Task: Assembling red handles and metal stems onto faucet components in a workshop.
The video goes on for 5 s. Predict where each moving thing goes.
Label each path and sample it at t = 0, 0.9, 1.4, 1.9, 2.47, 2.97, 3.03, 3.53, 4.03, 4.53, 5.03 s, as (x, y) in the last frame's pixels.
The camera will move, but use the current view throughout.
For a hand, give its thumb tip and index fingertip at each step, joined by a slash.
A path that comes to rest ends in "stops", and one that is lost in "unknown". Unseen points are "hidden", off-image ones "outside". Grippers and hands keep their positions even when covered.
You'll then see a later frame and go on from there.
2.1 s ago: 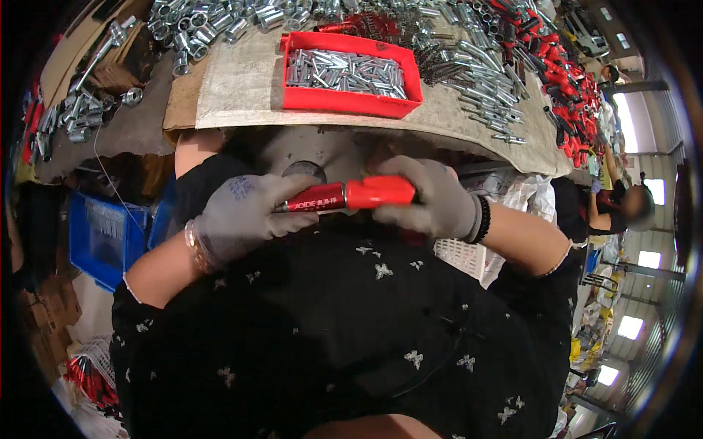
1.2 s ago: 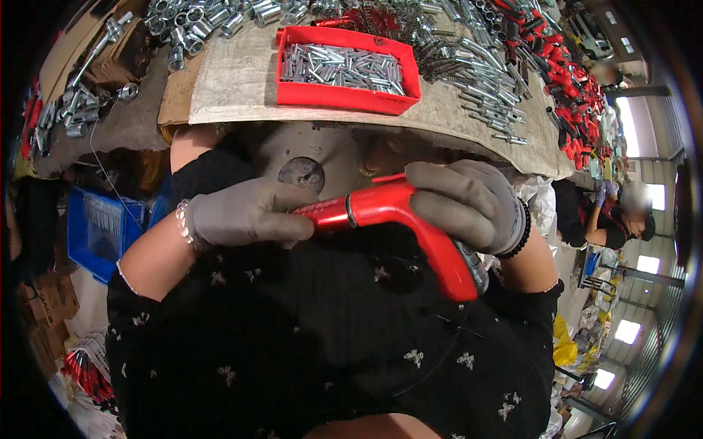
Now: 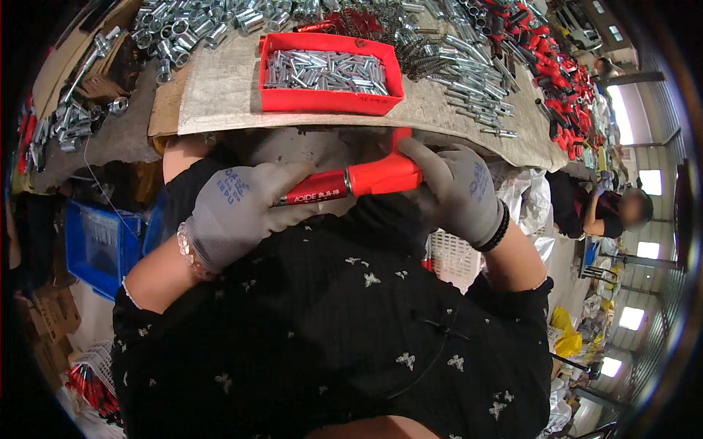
red-handled tool with metal barrel: (330, 185) (324, 183) (327, 215) (335, 189) (332, 172) (318, 172) (310, 190) (314, 194) (302, 216) (131, 179) (144, 163)
left hand: (307, 212)/(304, 170) (311, 212)/(312, 184) (310, 233)/(320, 247) (322, 218)/(322, 181) (308, 199)/(303, 162) (302, 194)/(317, 201) (298, 208)/(311, 219) (286, 230)/(310, 182) (276, 235)/(304, 195) (171, 194)/(214, 165) (155, 128)/(189, 112)
right hand: (404, 190)/(407, 137) (416, 183)/(401, 140) (425, 205)/(408, 197) (412, 197)/(406, 155) (388, 182)/(408, 112) (440, 193)/(398, 190) (405, 208)/(381, 175) (361, 203)/(355, 184) (355, 211)/(343, 182) (260, 19)/(252, 9) (260, 35)/(253, 25)

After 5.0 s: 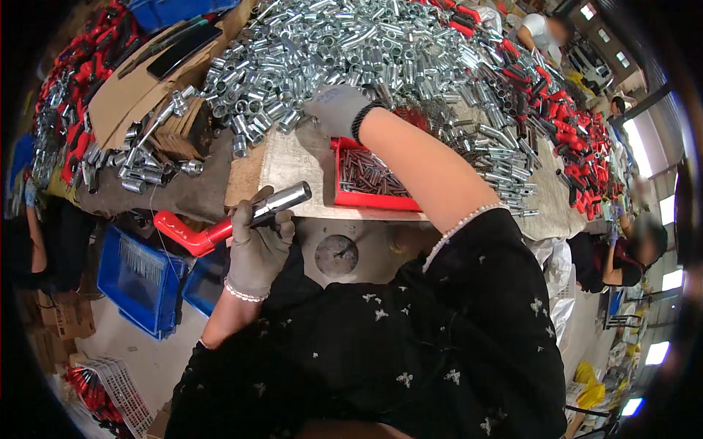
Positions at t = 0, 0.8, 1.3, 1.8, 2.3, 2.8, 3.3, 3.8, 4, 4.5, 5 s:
red-handled tool with metal barrel: (223, 228) (223, 243) (219, 242) (221, 240) (221, 245) (220, 249) (277, 257) (281, 261) (272, 264) (282, 259) (288, 258)
short silver end sleeve: hidden hidden hidden hidden hidden (387, 114) (382, 248) (387, 269) (378, 262) (384, 256) (383, 266)
left hand: (238, 201)/(266, 190) (236, 230)/(259, 215) (237, 230)/(263, 216) (238, 229)/(268, 213) (238, 237)/(269, 220) (238, 228)/(265, 213) (316, 250)/(333, 235) (312, 255)/(331, 245) (296, 256)/(319, 246) (304, 253)/(317, 242) (316, 257)/(329, 246)
right hand: (325, 123)/(318, 111) (454, 95)/(452, 93) (406, 87)/(406, 82) (358, 94)/(358, 75) (380, 99)/(380, 92) (387, 128)/(384, 114) (395, 240)/(378, 247) (385, 252)/(374, 244) (385, 267)/(379, 247) (382, 267)/(384, 240) (382, 274)/(383, 242)

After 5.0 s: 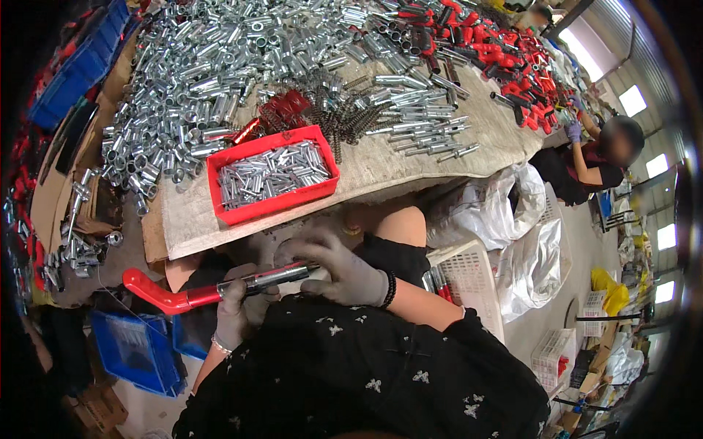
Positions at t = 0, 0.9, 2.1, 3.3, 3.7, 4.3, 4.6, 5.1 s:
red-handled tool with metal barrel: (209, 294) (211, 274) (311, 251) hidden hidden (415, 280) (502, 310) hidden
short silver end sleeve: (302, 270) (304, 274) (286, 263) hidden hidden (327, 271) (477, 295) hidden
left hand: (235, 283)/(251, 266) (287, 287)/(284, 276) (267, 240)/(255, 229) (304, 240)/(299, 241) (300, 262)/(297, 262) (331, 291)/(329, 261) (332, 272)/(342, 242) (306, 283)/(302, 250)
right hand: (307, 277)/(292, 246) (304, 293)/(292, 268) (318, 238)/(329, 240) (317, 263)/(319, 259) (319, 262)/(323, 257) (466, 307)/(466, 278) (518, 340)/(526, 323) (458, 295)/(472, 298)

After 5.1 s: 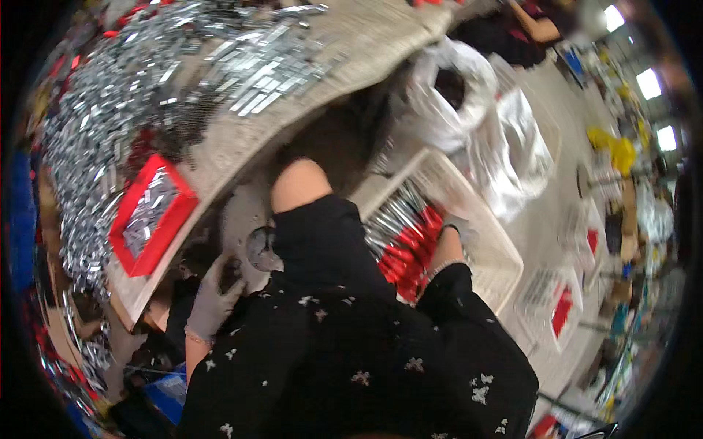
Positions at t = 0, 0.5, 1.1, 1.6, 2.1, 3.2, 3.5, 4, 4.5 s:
steel rod with thin tip: hidden hidden (219, 71) (136, 274) (130, 327) hidden hidden hidden hidden
silver stem tube with collar: hidden hidden hidden (131, 317) (98, 323) (102, 303) (180, 301) (202, 312) (178, 323)
left hand: (230, 298)/(214, 268) (217, 312)/(207, 283) (83, 200)/(75, 199) (138, 327)/(120, 309) (79, 334)/(86, 312) (107, 303)/(104, 298) (188, 312)/(171, 298) (206, 323)/(196, 315) (176, 335)/(175, 327)
right hand: (426, 205)/(443, 202) (307, 73)/(292, 52) (221, 64)/(217, 54) (141, 296)/(129, 278) (155, 320)/(133, 318) (151, 164)/(150, 155) (177, 285)/(165, 270) (119, 172)/(127, 151) (113, 154)/(122, 142)

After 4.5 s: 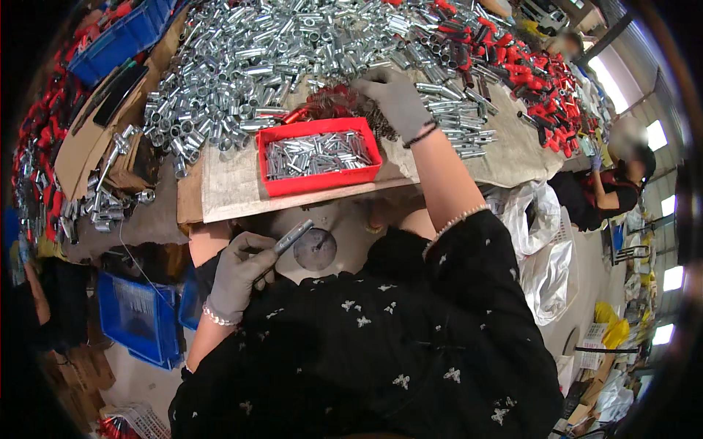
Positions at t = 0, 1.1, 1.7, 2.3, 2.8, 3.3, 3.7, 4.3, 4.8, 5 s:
silver stem tube with collar: (281, 246) (275, 246) (330, 242) (317, 246) (316, 240) (284, 260) (306, 266) (288, 268) (268, 249) (270, 251)
dark coil spring: hidden (379, 136) (363, 231) (334, 239) (332, 229) (308, 238) hidden hidden hidden hidden
slotted steel outer sleeve: hidden hidden (492, 105) (482, 110) (491, 116) (408, 187) (333, 243) (299, 253) (278, 227) (272, 229)
left hand: (271, 253)/(270, 247) (259, 240)/(264, 242) (315, 244)/(312, 236) (307, 257)/(305, 244) (304, 247)/(302, 241) (276, 247)/(281, 251) (296, 275)/(294, 265) (311, 276)/(309, 254) (288, 247)/(286, 232) (290, 247)/(289, 235)
right hand: (355, 86)/(360, 85) (385, 119)/(377, 106) (373, 239)/(367, 219) (488, 114)/(491, 104) (494, 130)/(501, 129) (448, 180)/(439, 173) (372, 225)/(360, 221) (318, 245)/(310, 230) (336, 146)/(334, 141) (313, 214)/(308, 205)

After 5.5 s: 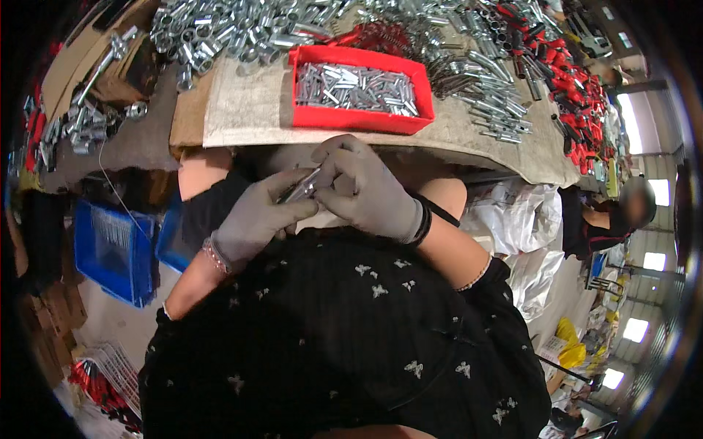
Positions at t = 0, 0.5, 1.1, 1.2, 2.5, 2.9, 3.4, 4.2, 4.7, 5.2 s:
silver stem tube with collar: (283, 201) (307, 208) (305, 221) (306, 217) (296, 218) (320, 216) (306, 230) (318, 227) (316, 227) (327, 227)
slotted steel outer sleeve: (306, 185) (337, 193) (342, 211) (342, 207) (357, 205) (365, 208) (348, 223) (352, 220) (350, 219) (371, 218)
left hand: (317, 204)/(315, 181) (318, 229)/(315, 198) (320, 238)/(324, 204) (322, 237)/(326, 208) (315, 235)/(328, 198) (327, 233)/(328, 217) (329, 243)/(327, 226) (322, 233)/(324, 226) (330, 244)/(335, 228) (331, 246)/(342, 203)
right hand: (324, 194)/(324, 175) (333, 211)/(337, 187) (333, 225)/(324, 204) (334, 227)/(326, 204) (355, 222)/(358, 190) (347, 226)/(349, 197) (358, 234)/(358, 215) (338, 242)/(342, 205) (347, 229)/(345, 213) (367, 233)/(369, 199)

